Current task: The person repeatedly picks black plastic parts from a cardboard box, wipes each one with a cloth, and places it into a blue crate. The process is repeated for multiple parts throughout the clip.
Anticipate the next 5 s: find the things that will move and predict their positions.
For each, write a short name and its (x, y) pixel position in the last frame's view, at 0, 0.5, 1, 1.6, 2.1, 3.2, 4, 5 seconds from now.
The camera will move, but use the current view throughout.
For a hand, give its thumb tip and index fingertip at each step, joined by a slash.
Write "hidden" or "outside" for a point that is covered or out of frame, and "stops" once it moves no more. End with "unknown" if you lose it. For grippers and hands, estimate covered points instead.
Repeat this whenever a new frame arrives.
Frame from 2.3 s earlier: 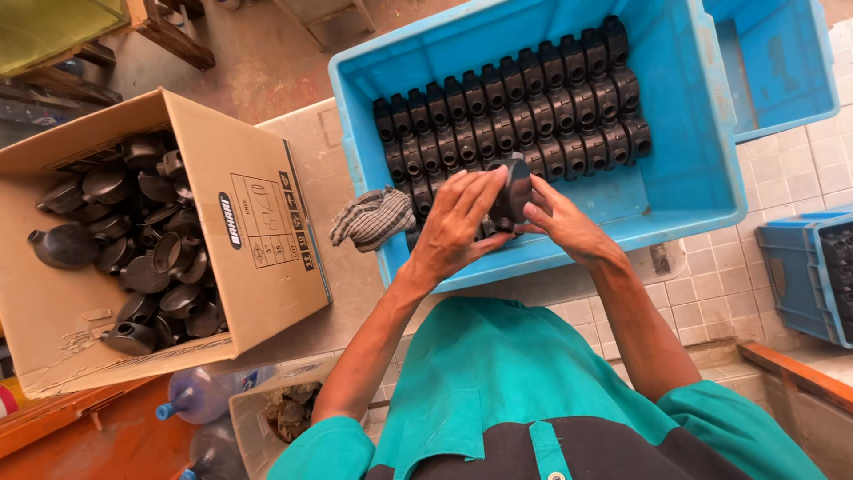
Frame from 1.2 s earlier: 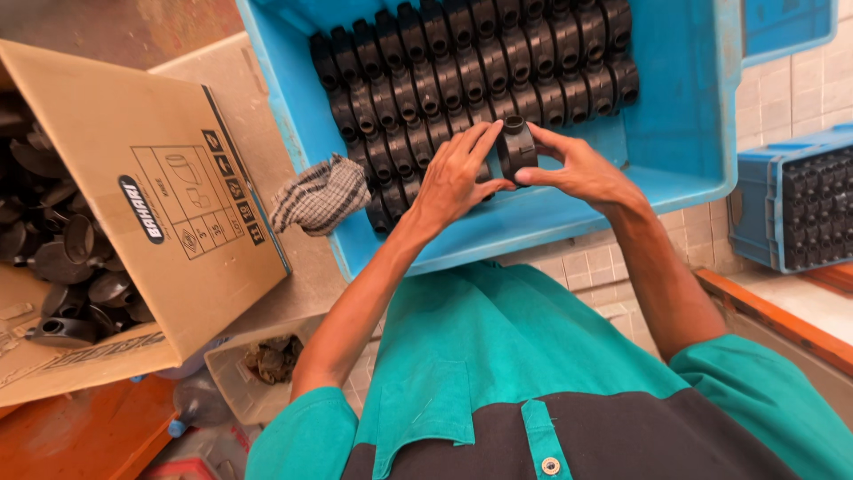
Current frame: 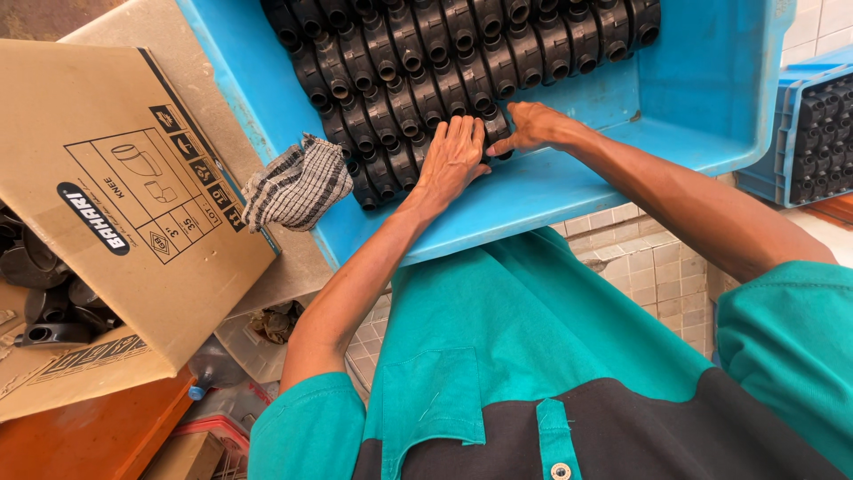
black plastic part: (496, 133) (472, 133) stops
black plastic part: hidden hidden outside outside outside (172, 307) (98, 372) (73, 391)
grey checkered cloth: (299, 184) (299, 184) (299, 184) (299, 184) (299, 184) (275, 183) (241, 240) (227, 260)
left hand: (484, 172)/(477, 120) (429, 226)/(391, 191) (23, 307)/outside (40, 145)/outside outside (267, 265)/(187, 242) (228, 292)/(122, 291) (218, 310)/(103, 300)
right hand: (489, 152)/(512, 110) (444, 173)/(460, 173) (83, 307)/(80, 296) (31, 151)/outside outside (271, 219)/(267, 192) (218, 296)/(218, 262) (202, 303)/(186, 269)

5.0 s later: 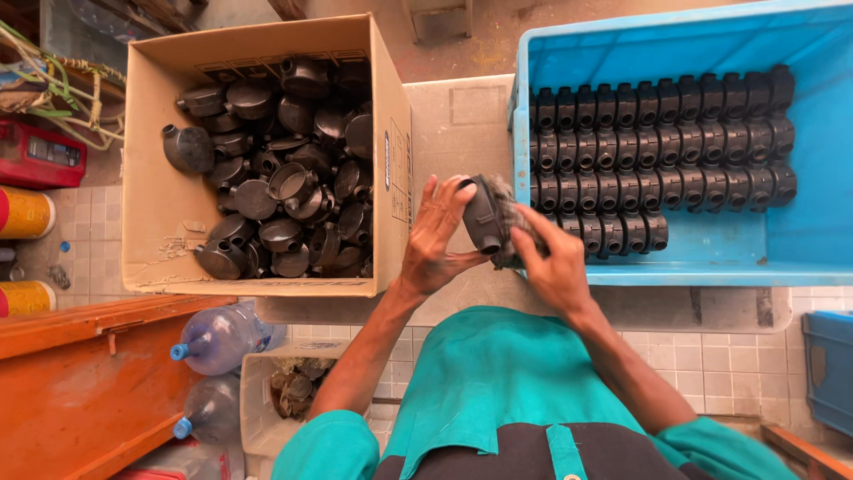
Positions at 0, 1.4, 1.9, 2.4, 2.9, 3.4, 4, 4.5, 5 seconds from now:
black plastic part: (485, 216) (479, 220) (487, 212) (478, 209) (491, 214) (471, 188) (490, 219) (480, 201) (488, 216)
grey checkered cloth: (512, 220) (497, 198) (509, 180) (505, 211) (521, 221) (495, 199) (499, 200) (500, 226) (523, 216)
left hand: (501, 247)/(474, 190) (494, 231)/(481, 181) (500, 230)/(486, 184) (490, 234)/(480, 181) (503, 239)/(480, 178) (497, 215)/(467, 158) (497, 228)/(486, 179) (507, 232)/(463, 165) (499, 237)/(497, 181)
right hand: (513, 229)/(512, 203) (500, 240)/(500, 205) (509, 199)/(513, 174) (503, 232)/(503, 208) (489, 242)/(521, 198) (501, 234)/(494, 215) (517, 225)/(510, 202) (507, 250)/(504, 236) (507, 229)/(518, 202)

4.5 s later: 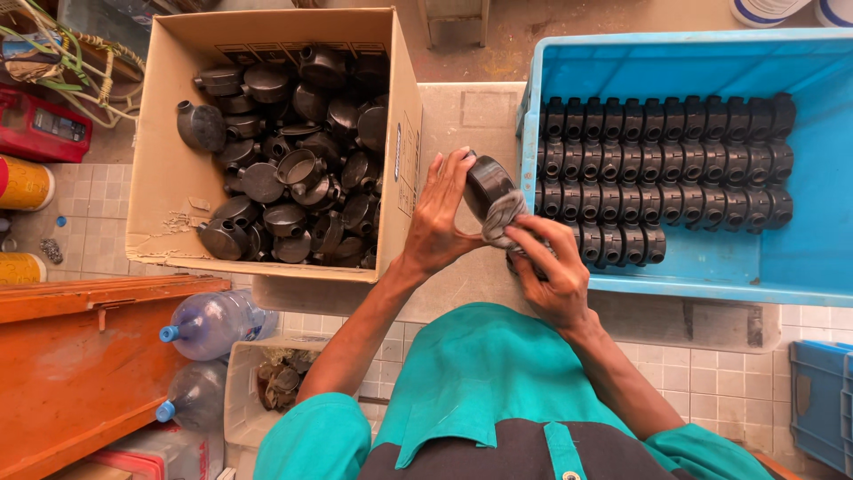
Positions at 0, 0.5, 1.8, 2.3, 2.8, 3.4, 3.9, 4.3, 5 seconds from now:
black plastic part: (489, 191) (495, 205) (511, 201) (497, 190) (485, 184) (500, 203) (496, 196) (490, 189) (499, 187)
grey checkered cloth: (505, 220) (528, 213) (548, 220) (503, 222) (496, 210) (537, 224) (521, 205) (504, 209) (535, 218)
left hand: (511, 228)/(473, 158) (502, 234)/(506, 176) (515, 261)/(508, 160) (510, 227)/(488, 160) (504, 223)/(468, 160) (508, 245)/(501, 163) (507, 234)/(494, 163) (505, 224)/(488, 160) (504, 225)/(502, 159)
right hand: (510, 244)/(509, 229) (512, 223)/(525, 197) (531, 212)/(541, 184) (506, 239)/(497, 228) (501, 219)/(498, 210) (520, 208)/(527, 181) (515, 213)/(515, 187) (519, 221)/(505, 207) (530, 205)/(531, 180)

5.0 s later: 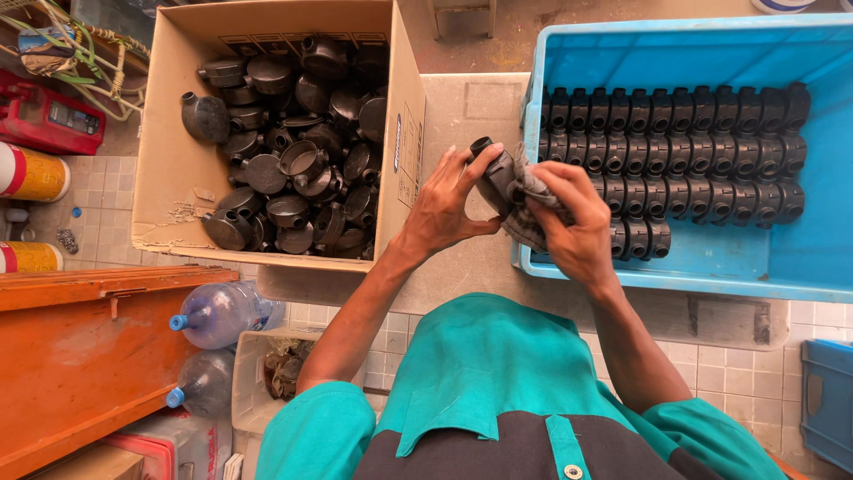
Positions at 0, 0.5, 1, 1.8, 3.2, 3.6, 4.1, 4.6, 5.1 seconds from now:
black plastic part: (497, 177) (499, 189) (505, 194) (496, 192) (492, 182) (480, 175) (475, 191) (480, 204) (477, 210)
grey checkered cloth: (532, 208) (518, 220) (536, 217) (525, 222) (517, 215) (536, 220) (547, 181) (544, 176) (542, 163)
left hand: (503, 216)/(499, 148) (494, 225)/(517, 165) (503, 219)/(517, 170) (497, 204)/(504, 163) (509, 220)/(477, 146) (502, 210)/(458, 142) (494, 225)/(453, 158) (496, 236)/(468, 173) (488, 241)/(467, 181)
right hand: (527, 195)/(528, 169) (522, 229)/(504, 220) (536, 219)/(527, 213) (513, 203)/(517, 183) (516, 217)/(517, 207) (534, 208)/(534, 197) (507, 210)/(502, 200) (508, 214)/(507, 176) (569, 158)/(570, 149)

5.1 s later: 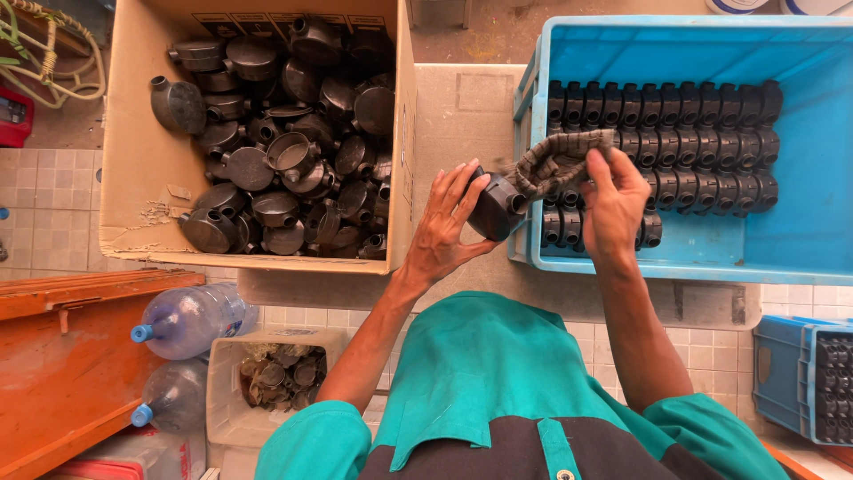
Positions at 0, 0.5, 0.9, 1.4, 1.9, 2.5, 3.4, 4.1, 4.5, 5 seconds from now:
black plastic part: (496, 207) (507, 206) (511, 203) (550, 194) (699, 208) (707, 226) (668, 237) (664, 228) stops
grey checkered cloth: (557, 157) (558, 182) (546, 186) (539, 194) stops
left hand: (504, 238)/(489, 177) (513, 235)/(501, 176) (512, 234)/(511, 176) (546, 219)/(560, 175) (688, 235)/(701, 185) (690, 247)/(697, 221) (653, 251)/(652, 229) (697, 243)/(699, 214) (575, 237)/(565, 215) (254, 201)/(242, 191)
right hand: (586, 153)/(587, 143) (599, 177)/(593, 176) (571, 182)/(568, 182) (591, 213)/(613, 179) (711, 231)/(729, 197) (709, 254)/(716, 202) (674, 265)/(673, 230) (706, 235)/(719, 240) (601, 216)/(600, 215) (294, 217)/(292, 208)

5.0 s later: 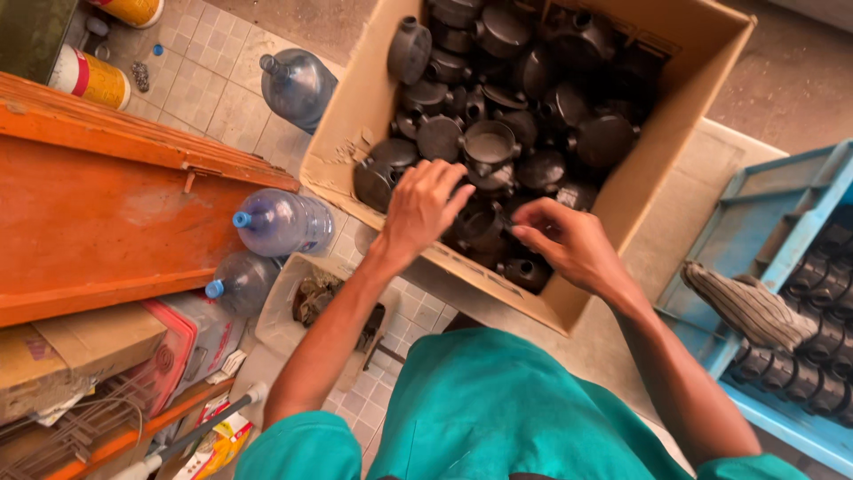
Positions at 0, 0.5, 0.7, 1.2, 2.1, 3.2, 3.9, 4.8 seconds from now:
black plastic part: (439, 139) (439, 139) (437, 140) (542, 169) (748, 348) (769, 334) (752, 333) (769, 337)
grey checkered cloth: (749, 307) (749, 307) (749, 307) (749, 307) (747, 329) (752, 349) (790, 335) (744, 337)
left hand: (470, 189)/(463, 173) (437, 191)/(444, 126) (435, 186)/(442, 124) (534, 233)/(528, 129) (736, 396)/(763, 315) (760, 390)/(785, 301) (725, 367)/(783, 299) (756, 379)/(800, 287)
right hand: (516, 232)/(516, 220) (455, 178)/(450, 114) (454, 174)/(450, 114) (532, 224)/(568, 135) (777, 346)/(794, 331) (737, 370)/(796, 332) (834, 369)/outside (787, 347)/(791, 324)

